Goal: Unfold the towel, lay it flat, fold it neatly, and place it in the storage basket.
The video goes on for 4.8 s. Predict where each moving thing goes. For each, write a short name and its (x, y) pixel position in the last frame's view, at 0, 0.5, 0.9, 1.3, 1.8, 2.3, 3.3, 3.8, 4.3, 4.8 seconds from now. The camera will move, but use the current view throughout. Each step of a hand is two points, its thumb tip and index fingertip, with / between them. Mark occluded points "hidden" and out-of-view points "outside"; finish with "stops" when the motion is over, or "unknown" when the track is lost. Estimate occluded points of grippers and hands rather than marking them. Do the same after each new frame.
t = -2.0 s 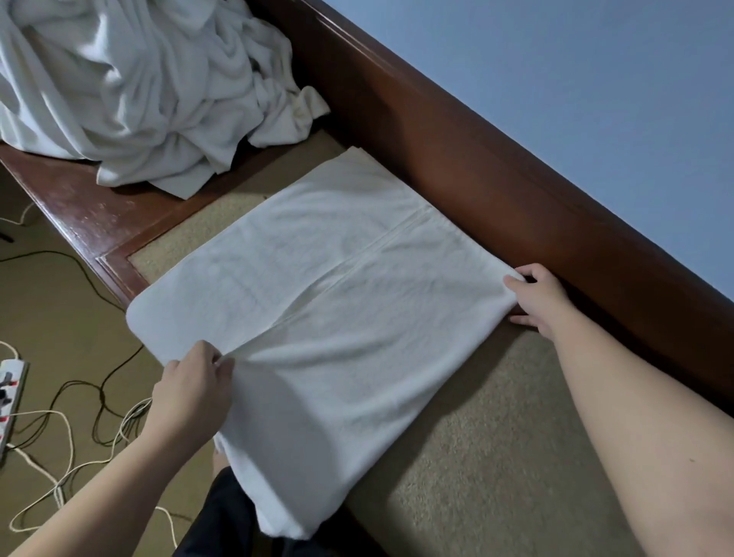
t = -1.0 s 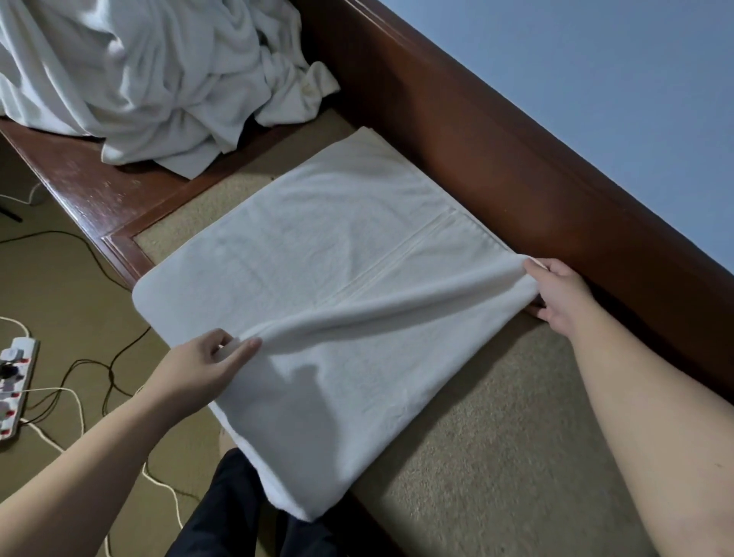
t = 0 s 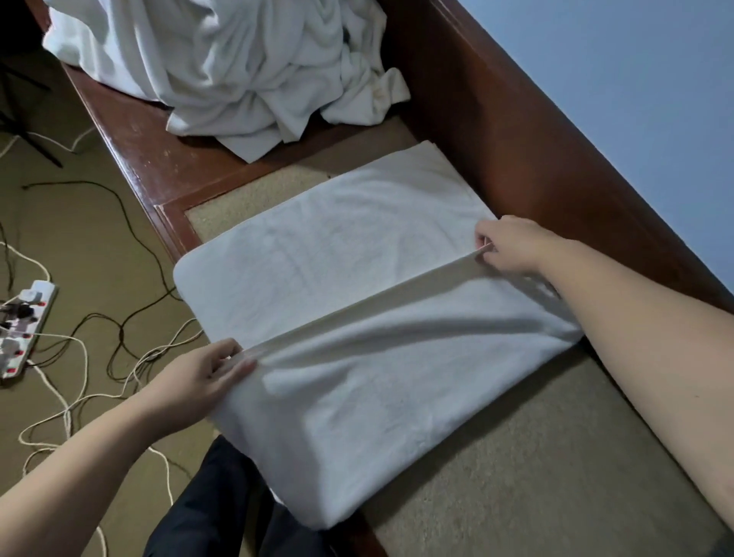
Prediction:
white hotel towel with gold lettering: (373, 316) (363, 315) (362, 314) (359, 313) (365, 316) (369, 320) (361, 306) (360, 316) (364, 328) (362, 336)
left hand: (256, 358)/(237, 377) (244, 390)/(232, 383) (222, 398)/(204, 401) (216, 402)/(203, 401) (291, 333)/(276, 341) (351, 433)/(325, 349) (268, 374)/(235, 349) (240, 397)/(227, 398) (274, 535)/(260, 493) (274, 551)/(269, 553)
right hand: (485, 254)/(481, 251) (495, 245)/(506, 233) (503, 233)/(519, 231) (507, 220)/(524, 220) (507, 336)/(546, 332) (437, 304)/(469, 278) (420, 315)/(446, 300) (465, 410)/(457, 424) (417, 463)/(417, 475) (373, 481)/(377, 498)

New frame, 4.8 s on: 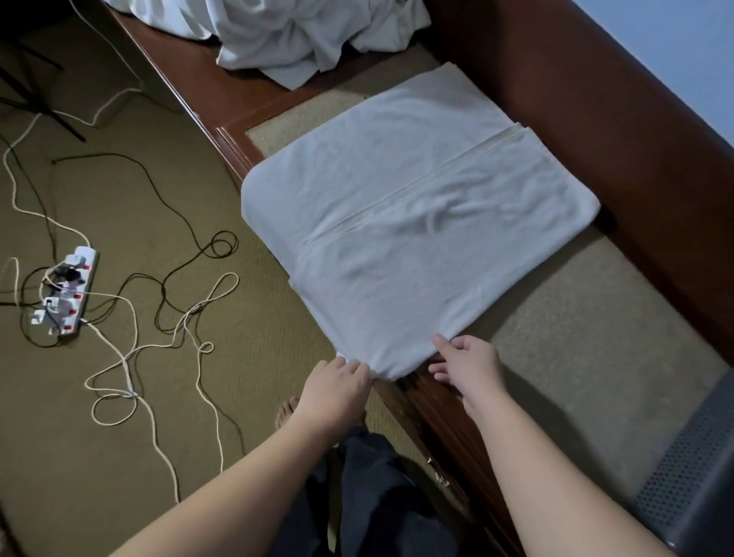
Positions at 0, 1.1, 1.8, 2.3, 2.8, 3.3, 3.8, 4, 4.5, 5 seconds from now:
white hotel towel with gold lettering: (415, 218) (420, 224) (442, 219) (437, 146) (440, 209) (440, 257) (444, 260) (453, 254) (457, 256) (464, 254)
left hand: (356, 401)/(355, 396) (398, 418)/(385, 402) (313, 197)/(271, 166) (309, 200)/(303, 178) (338, 274)/(368, 245) (368, 382)/(384, 350) (355, 380)/(360, 366) (354, 380)/(358, 369) (386, 392)/(372, 376) (430, 285)/(405, 231)
right hand: (435, 335)/(439, 350) (452, 349)/(450, 377) (403, 205)/(403, 197) (343, 121)/(378, 109) (496, 110)/(499, 115) (545, 197)/(549, 196) (578, 205)/(578, 200) (574, 194)/(578, 197) (581, 198)/(587, 211) (439, 211)/(450, 178)

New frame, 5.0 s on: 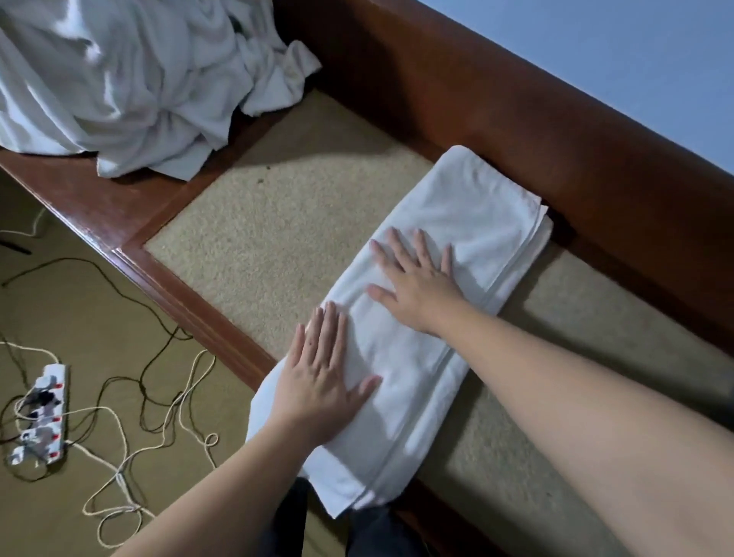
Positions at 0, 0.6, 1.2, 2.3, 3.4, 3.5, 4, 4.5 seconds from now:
white hotel towel with gold lettering: (407, 327) (396, 319) (393, 330) (338, 401) (448, 259) (449, 257) (453, 260) (446, 264)
left hand: (376, 375)/(337, 316) (368, 389)/(328, 305) (277, 441)/(268, 414) (146, 523)/(236, 457) (471, 142)/(434, 164) (473, 138)/(441, 159) (484, 172)/(471, 145) (473, 205)/(470, 165)
right hand: (368, 285)/(374, 241) (401, 224)/(440, 203) (344, 491)/(374, 503) (383, 546)/(374, 510) (548, 215)/(545, 223) (551, 206)/(547, 215) (531, 223)/(559, 215) (486, 218)/(521, 200)

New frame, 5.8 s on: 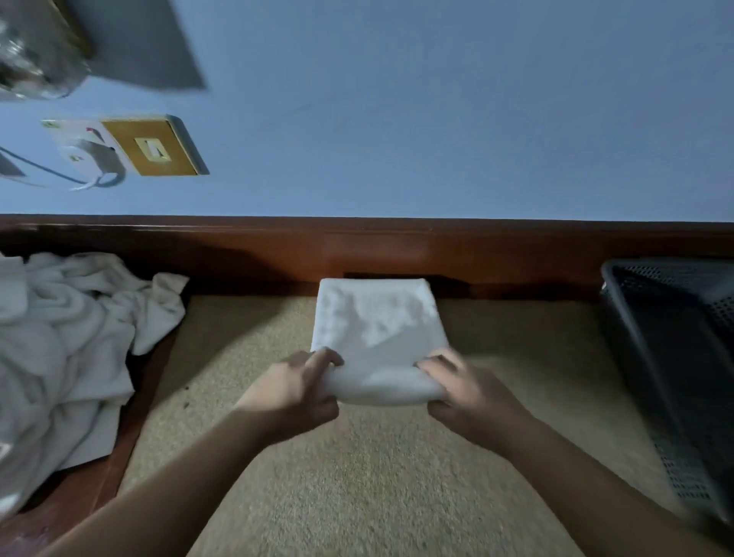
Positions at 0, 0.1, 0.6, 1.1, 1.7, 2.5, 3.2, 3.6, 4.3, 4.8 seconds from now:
white hotel towel with gold lettering: (378, 342) (386, 347) (390, 399) (382, 394) (382, 426) outside (725, 413) outside (722, 402) (689, 384)
left hand: (334, 400)/(339, 359) (331, 370)/(332, 326) (336, 285)/(316, 276) (338, 369)/(321, 388) (341, 413)/(336, 449) outside (711, 424)/(680, 436) outside (704, 453)/(678, 351) outside/(726, 391)
right hand: (430, 403)/(416, 371) (449, 375)/(430, 344) (433, 294)/(446, 281) (429, 368)/(432, 379) (432, 405)/(426, 417) outside outside outside outside outside

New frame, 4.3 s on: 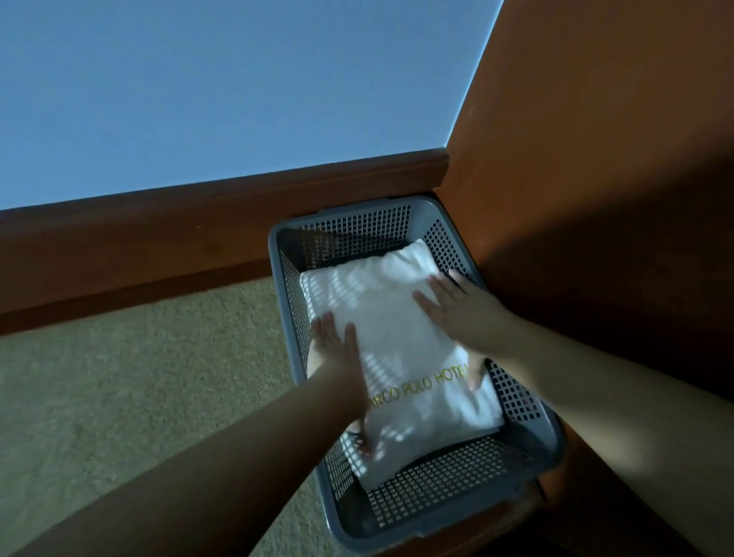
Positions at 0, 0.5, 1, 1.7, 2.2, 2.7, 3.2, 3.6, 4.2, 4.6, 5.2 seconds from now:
white hotel towel with gold lettering: (401, 356) (397, 315) stops
left hand: (374, 422)/(352, 315) (339, 432)/(322, 374) outside unknown
right hand: (458, 361)/(420, 282) (397, 364)/(396, 309) outside unknown

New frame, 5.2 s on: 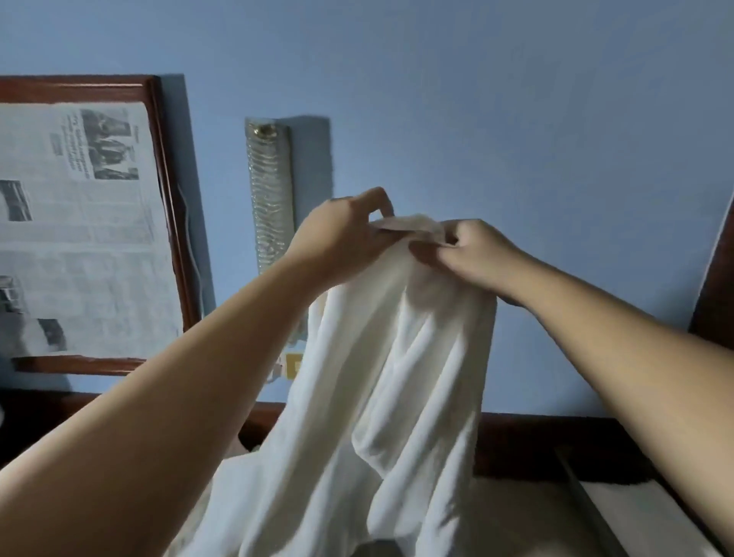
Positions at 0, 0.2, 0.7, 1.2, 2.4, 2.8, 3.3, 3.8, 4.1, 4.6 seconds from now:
white hotel towel with gold lettering: (373, 408) (398, 411) (547, 448) (515, 470) outside outside outside outside (556, 542) (534, 492)
left hand: (403, 225)/(386, 223) (380, 293)/(348, 306) (375, 362)/(371, 370) (477, 269)/(433, 273) (417, 277)/(395, 273) (365, 248)/(373, 252) (376, 287)/(380, 284) (449, 373)/(445, 341) (509, 329)/(492, 355) (500, 412)/(513, 396)
right hand: (414, 246)/(427, 259) (441, 230)/(492, 231) (562, 250)/(599, 246) (552, 224)/(601, 248) (585, 263)/(668, 272) (602, 280)/(634, 279) (599, 287)/(640, 297) (557, 293)/(590, 305) (523, 300)/(518, 318) (510, 305)/(512, 318)

